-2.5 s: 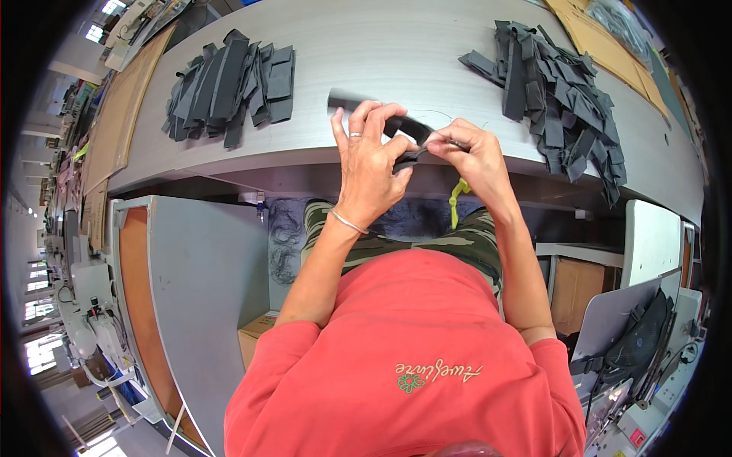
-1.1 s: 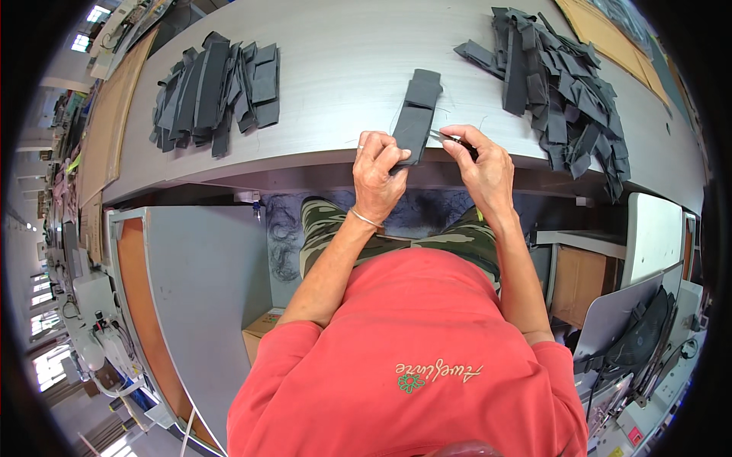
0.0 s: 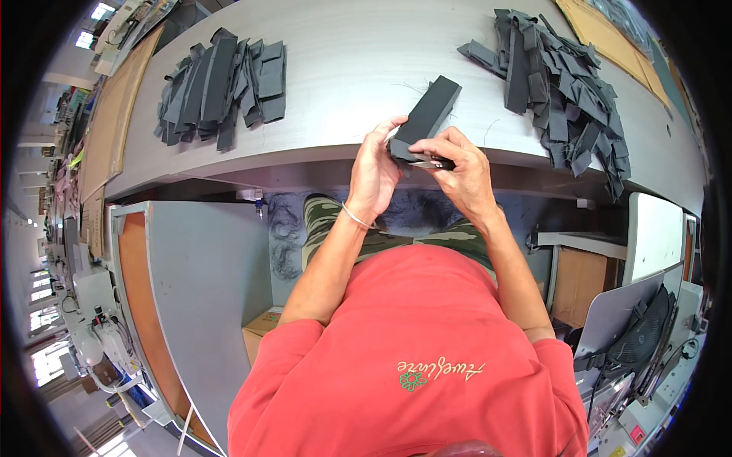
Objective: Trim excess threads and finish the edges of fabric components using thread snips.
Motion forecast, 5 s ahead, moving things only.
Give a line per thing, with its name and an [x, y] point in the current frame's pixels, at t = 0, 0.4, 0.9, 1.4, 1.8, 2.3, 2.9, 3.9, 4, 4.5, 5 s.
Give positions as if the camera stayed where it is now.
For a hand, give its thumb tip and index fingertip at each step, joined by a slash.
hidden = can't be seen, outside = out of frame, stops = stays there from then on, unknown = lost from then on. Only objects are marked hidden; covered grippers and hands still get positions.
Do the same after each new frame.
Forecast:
dark gray fabric strap: [424, 118] [409, 117] [411, 125] [407, 125] [404, 123] [404, 123] [404, 123] [417, 194] [405, 206] [394, 212] [394, 215]
black thread snips with yellow cord: [432, 163] [444, 171] [458, 139] [446, 168] [464, 164] [458, 164] [457, 168] [494, 137] [478, 137] [453, 146] [445, 154]
left hand: [389, 131]/[403, 115] [406, 141]/[402, 126] [418, 147]/[418, 138] [415, 143]/[415, 133] [408, 139]/[408, 130] [406, 142]/[408, 128] [406, 140]/[409, 128] [436, 141]/[437, 115] [430, 147]/[438, 130] [424, 158]/[434, 149] [427, 165]/[437, 158]
right hand: [426, 168]/[416, 144] [437, 170]/[430, 157] [442, 143]/[446, 127] [443, 167]/[444, 158] [456, 166]/[455, 153] [452, 165]/[448, 157] [452, 170]/[452, 159] [459, 133]/[457, 135] [447, 137]/[443, 139] [460, 148]/[453, 133] [455, 156]/[444, 145]

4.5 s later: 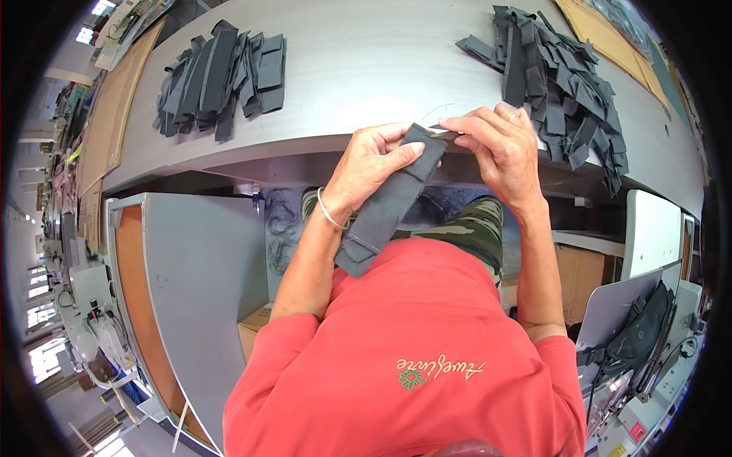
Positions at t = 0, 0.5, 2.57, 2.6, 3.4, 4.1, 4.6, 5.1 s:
dark gray fabric strap: [391, 200] [391, 203] [413, 196] [414, 196] [399, 126] [403, 108] [388, 107] [370, 107]
black thread snips with yellow cord: [451, 135] [443, 143] [456, 134] [463, 131] [473, 138] [460, 160] [454, 158] [465, 145]
left hand: [422, 146]/[432, 138] [424, 153]/[434, 148] [400, 119]/[430, 126] [397, 116]/[433, 127] [384, 137]/[393, 129] [401, 117]/[398, 107] [392, 118]/[393, 111] [383, 119]/[378, 102]
right hand: [458, 137]/[451, 122] [453, 145]/[442, 134] [431, 135]/[435, 128] [436, 123]/[438, 125] [443, 152]/[430, 137] [441, 154]/[442, 137] [439, 157]/[435, 145] [450, 146]/[453, 125]

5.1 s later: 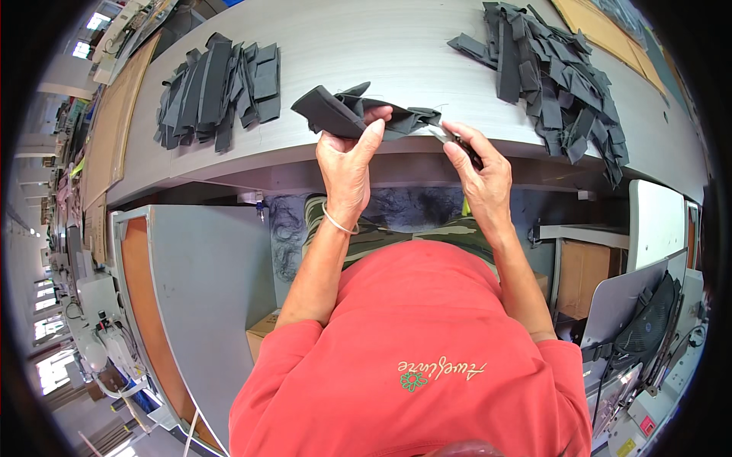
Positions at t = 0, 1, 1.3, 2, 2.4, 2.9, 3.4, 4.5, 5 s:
dark gray fabric strap: [364, 112] [367, 114] [368, 115] [366, 120] [376, 120] [384, 122] [381, 128] [376, 112] [399, 171]
black thread snips with yellow cord: [461, 145] [433, 139] [431, 140] hidden hidden hidden hidden [423, 148] [425, 115]
left hand: [377, 123]/[372, 107] [387, 128]/[376, 108] [388, 128]/[378, 106] [386, 138]/[374, 110] [399, 148]/[381, 129] [410, 147]/[404, 128] [403, 155]/[396, 127] [392, 127]/[372, 102] [413, 150]/[399, 104]
right hand: [445, 146]/[448, 125] [434, 146]/[434, 133] [434, 146]/[433, 135] [415, 138]/[415, 126] [409, 132]/[405, 125] [421, 136]/[416, 130] [419, 138]/[418, 132] [430, 148]/[421, 142] [431, 122]/[425, 107]

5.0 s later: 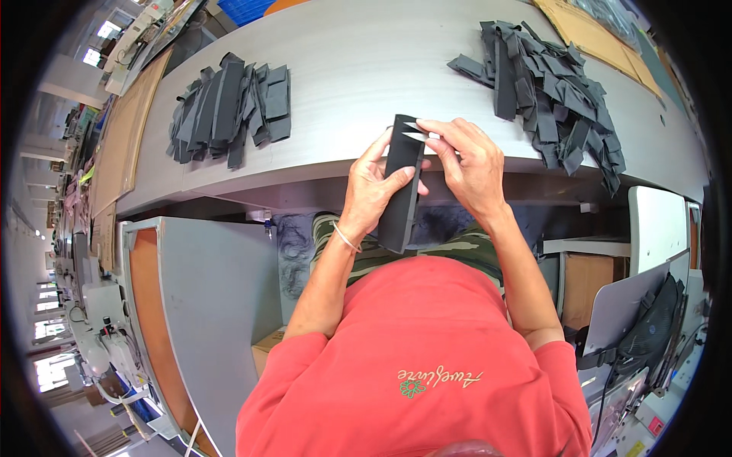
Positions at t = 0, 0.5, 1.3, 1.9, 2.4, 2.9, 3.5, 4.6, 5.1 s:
dark gray fabric strap: [403, 189] [402, 192] [386, 154] [388, 156] [394, 162] stops
black thread snips with yellow cord: [426, 135] [438, 160] [417, 175] [417, 180] [409, 193] [416, 184] [405, 169] [437, 159] [435, 160]
left hand: [415, 168]/[402, 125] [402, 167]/[414, 151] [388, 153]/[385, 123] [391, 157]/[391, 125] [399, 163]/[400, 132] [400, 164]/[399, 131] [407, 179]/[411, 137] [399, 174]/[405, 131] [396, 176]/[404, 133]
right hand: [431, 141]/[425, 127] [426, 171]/[421, 150] [415, 183]/[412, 165] [417, 186]/[417, 172] [417, 194]/[412, 183] [417, 189]/[415, 176] [413, 171]/[412, 164] [433, 161]/[429, 153] [431, 160]/[426, 154]

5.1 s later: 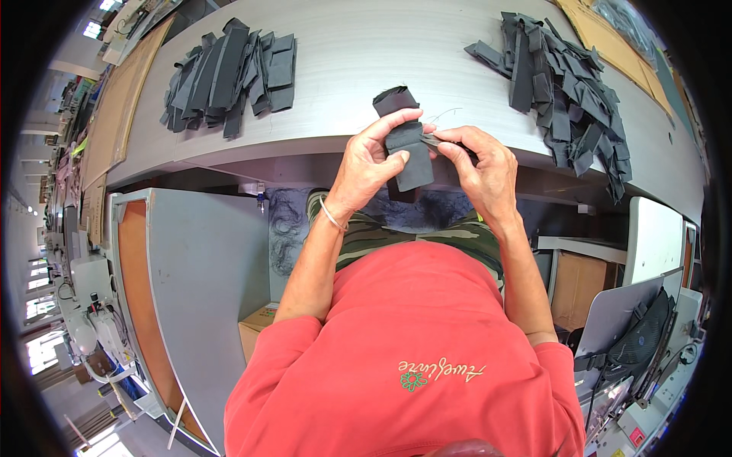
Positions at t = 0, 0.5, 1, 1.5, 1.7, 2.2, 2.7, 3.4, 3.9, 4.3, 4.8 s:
dark gray fabric strap: [406, 139] [407, 141] [413, 149] [430, 137] [430, 134] [426, 144] [422, 146] [417, 148] [423, 150] [427, 153] [401, 126]
black thread snips with yellow cord: [448, 144] [448, 144] [466, 131] [499, 107] [475, 142] [454, 162] [454, 155] [457, 138] [463, 133] [448, 135] [475, 144]
left hand: [406, 157]/[418, 112] [409, 160]/[420, 115] [408, 162]/[421, 138] [432, 162]/[419, 108] [421, 126]/[421, 140] [414, 134]/[420, 152] [409, 139]/[411, 155] [403, 133]/[412, 150] [410, 137]/[412, 154] [416, 142]/[418, 161] [411, 148]/[406, 139]
right hand: [444, 144]/[439, 137] [442, 147]/[435, 136] [445, 138]/[446, 123] [473, 106]/[472, 110] [454, 141]/[456, 129] [452, 167]/[433, 145] [456, 154]/[456, 142] [453, 146]/[456, 135] [463, 137]/[463, 125] [458, 143]/[451, 134] [465, 145]/[459, 130]

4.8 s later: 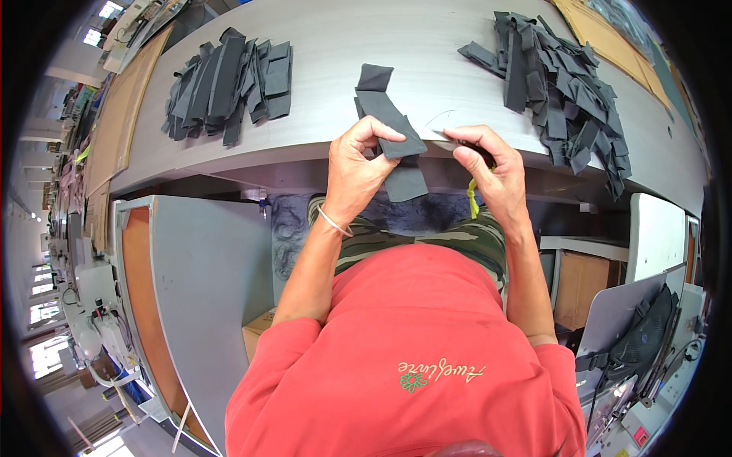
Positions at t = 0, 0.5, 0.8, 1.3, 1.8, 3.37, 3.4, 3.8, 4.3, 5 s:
dark gray fabric strap: [393, 130] [392, 132] [393, 133] [396, 133] [400, 131] [404, 116] [402, 115] [406, 102] [405, 85] [418, 101]
black thread snips with yellow cord: [467, 145] [447, 160] [445, 157] [450, 153] [458, 139] [433, 136] [432, 135] [425, 125] [459, 81] [452, 94]
left hand: [404, 151]/[399, 143] [401, 148]/[395, 147] [402, 149]/[396, 145] [407, 152]/[402, 146] [407, 151]/[404, 149] [406, 142]/[405, 129] [408, 143]/[406, 129] [413, 135]/[410, 127] [409, 121]/[405, 108] [413, 92]/[406, 77]
right hand: [456, 146]/[450, 132] [444, 161]/[440, 151] [438, 162]/[436, 150] [440, 158]/[434, 145] [443, 142]/[443, 128] [433, 141]/[432, 126] [429, 141]/[428, 126] [418, 126]/[418, 114] [447, 83]/[448, 68] [427, 100]/[428, 76]

